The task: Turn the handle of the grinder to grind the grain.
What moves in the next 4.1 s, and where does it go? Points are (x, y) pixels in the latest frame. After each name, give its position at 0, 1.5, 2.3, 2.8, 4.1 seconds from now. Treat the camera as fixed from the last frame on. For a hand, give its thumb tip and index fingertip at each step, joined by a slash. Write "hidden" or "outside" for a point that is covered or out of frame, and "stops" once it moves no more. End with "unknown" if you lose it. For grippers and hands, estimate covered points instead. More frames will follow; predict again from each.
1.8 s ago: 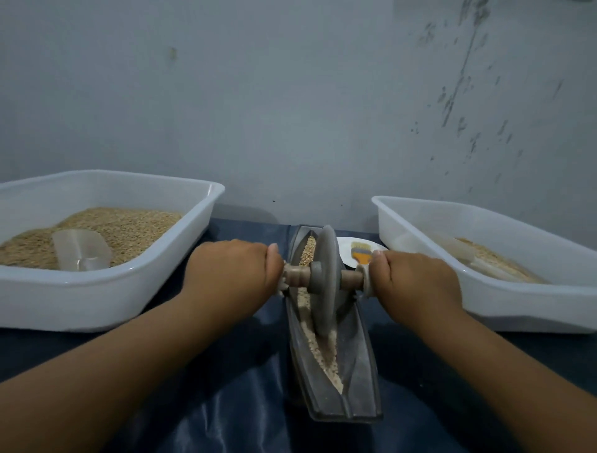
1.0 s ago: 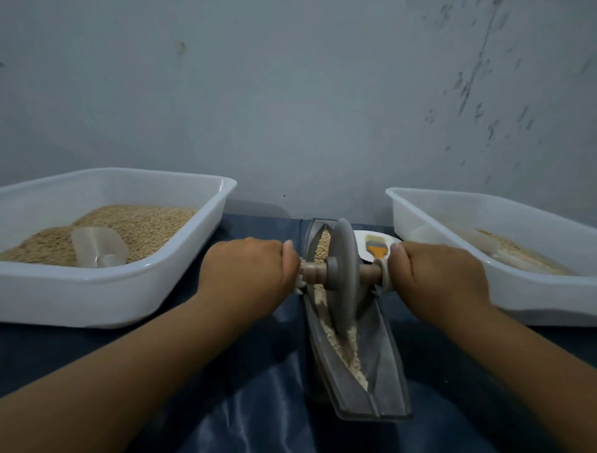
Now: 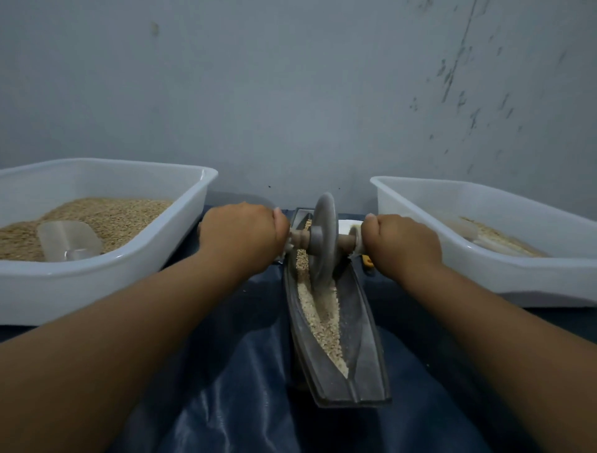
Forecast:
metal grinding wheel with wooden axle handle: (324, 241) (322, 238) (316, 241) (326, 255) (332, 277)
left hand: (270, 214)/(272, 203) (271, 212)/(267, 212) (258, 235)/(260, 210) (264, 240)/(263, 223) (273, 237)/(250, 273)
right hand: (372, 212)/(374, 243) (370, 207)/(374, 243) (366, 206)/(373, 239) (375, 220)/(386, 257) (390, 241)/(402, 275)

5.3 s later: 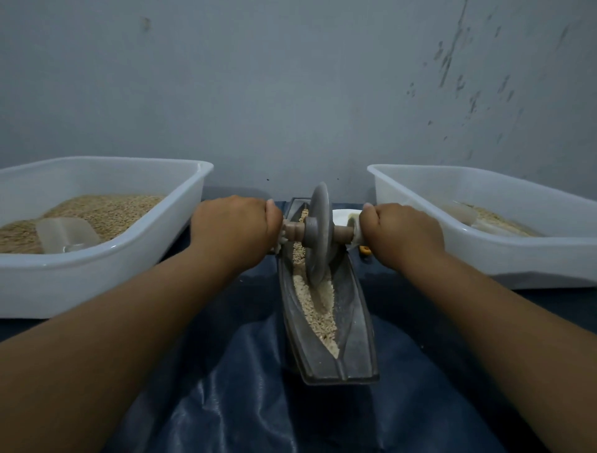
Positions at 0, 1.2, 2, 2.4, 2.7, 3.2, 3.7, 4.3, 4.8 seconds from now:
metal grinding wheel with wooden axle handle: (319, 233) (317, 246) (318, 244) (322, 255) (322, 256) (331, 257) (320, 232) (315, 233) (320, 261)
left hand: (267, 211)/(264, 198) (245, 241)/(244, 224) (262, 226)/(248, 221) (259, 238)/(258, 227) (249, 242)/(241, 241) (268, 228)/(261, 219) (270, 209)/(271, 186) (247, 226)/(251, 199) (262, 228)/(233, 263)
right hand: (367, 201)/(368, 232) (372, 207)/(381, 238) (373, 204)/(379, 237) (380, 216)/(393, 249) (379, 216)/(395, 254) (386, 226)/(398, 263) (370, 203)/(373, 233) (366, 198)/(374, 233) (382, 217)/(399, 252)

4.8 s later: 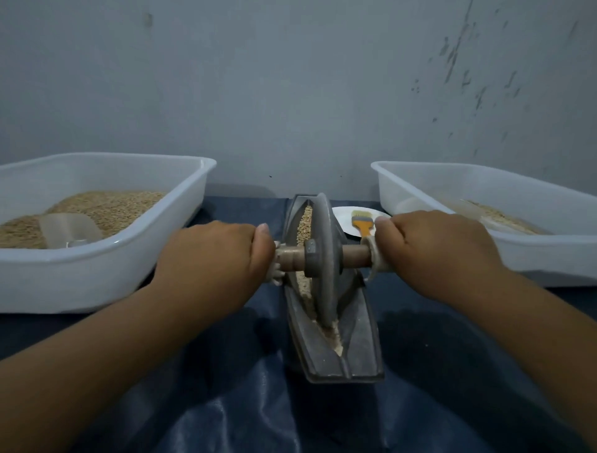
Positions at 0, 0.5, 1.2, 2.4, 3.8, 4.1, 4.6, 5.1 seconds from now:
metal grinding wheel with wooden axle handle: (324, 258) (332, 244) (324, 239) (320, 230) (319, 236) (320, 246) (320, 229) (326, 251)
left hand: (266, 224)/(236, 259) (281, 218)/(263, 219) (273, 223)/(262, 211) (271, 201)/(258, 215) (263, 213)/(259, 204) (268, 221)/(254, 238) (264, 214)/(271, 185) (274, 231)/(252, 246)
right hand: (387, 214)/(404, 250) (387, 219)/(388, 245) (379, 221)/(380, 228) (371, 196)/(377, 230) (370, 196)/(378, 229) (375, 212)/(385, 236) (368, 194)/(374, 229) (382, 215)/(396, 251)

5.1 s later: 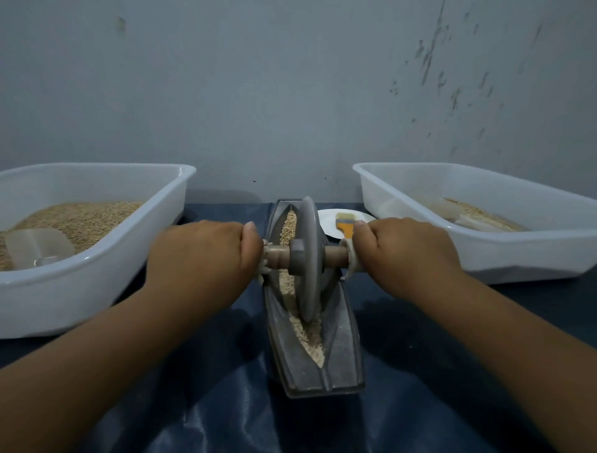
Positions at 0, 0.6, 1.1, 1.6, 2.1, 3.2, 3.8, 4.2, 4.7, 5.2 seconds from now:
metal grinding wheel with wooden axle handle: (308, 257) (311, 264) (303, 238) (304, 244) (309, 263) (300, 233) (304, 232) (310, 258) (301, 232) (304, 244)
left hand: (253, 239)/(232, 255) (253, 229)/(230, 263) (251, 214)/(249, 203) (246, 221)/(244, 212) (258, 232)/(235, 261) (248, 217)/(251, 192) (254, 204)/(238, 224) (255, 228)/(233, 256) (241, 226)/(247, 201) (249, 225)/(246, 218)
right hand: (362, 218)/(377, 253) (366, 225)/(380, 257) (352, 204)/(357, 233) (354, 210)/(365, 240) (360, 223)/(372, 254) (347, 196)/(355, 229) (348, 198)/(358, 231) (363, 222)/(378, 253) (347, 199)/(356, 229) (358, 211)/(362, 235)

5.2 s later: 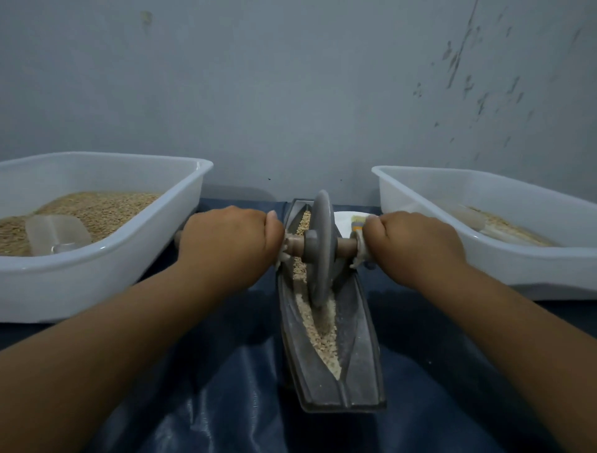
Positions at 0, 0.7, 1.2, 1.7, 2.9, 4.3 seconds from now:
metal grinding wheel with wooden axle handle: (321, 247) (324, 257) (337, 267) (321, 241) (329, 267) (322, 263)
left hand: (266, 223)/(262, 216) (270, 235)/(266, 225) (278, 228)/(250, 254) (260, 221)/(266, 203) (283, 227)/(258, 263) (249, 254)/(254, 237)
right hand: (379, 215)/(382, 241) (379, 221)/(394, 245) (389, 233)/(405, 267) (378, 213)/(382, 232) (385, 222)/(404, 249) (368, 228)/(393, 254)

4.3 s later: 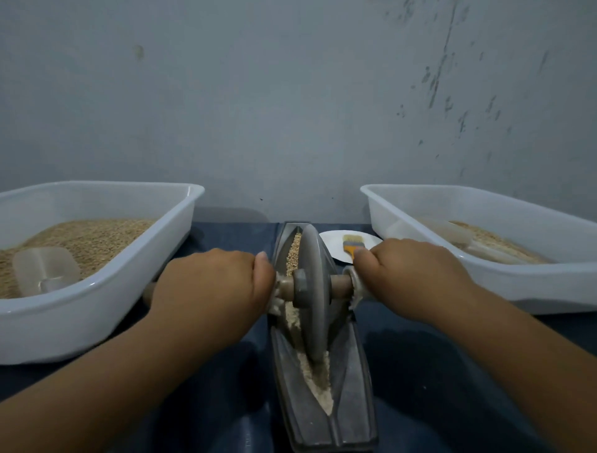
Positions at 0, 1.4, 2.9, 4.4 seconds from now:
metal grinding wheel with wooden axle handle: (312, 289) (314, 284) (308, 267) (309, 258)
left hand: (239, 283)/(244, 265) (260, 266)/(248, 261) (249, 264)/(249, 261) (268, 242)/(265, 235)
right hand: (357, 251)/(383, 276) (356, 254)/(381, 269) (353, 246)/(369, 251) (347, 225)/(355, 246)

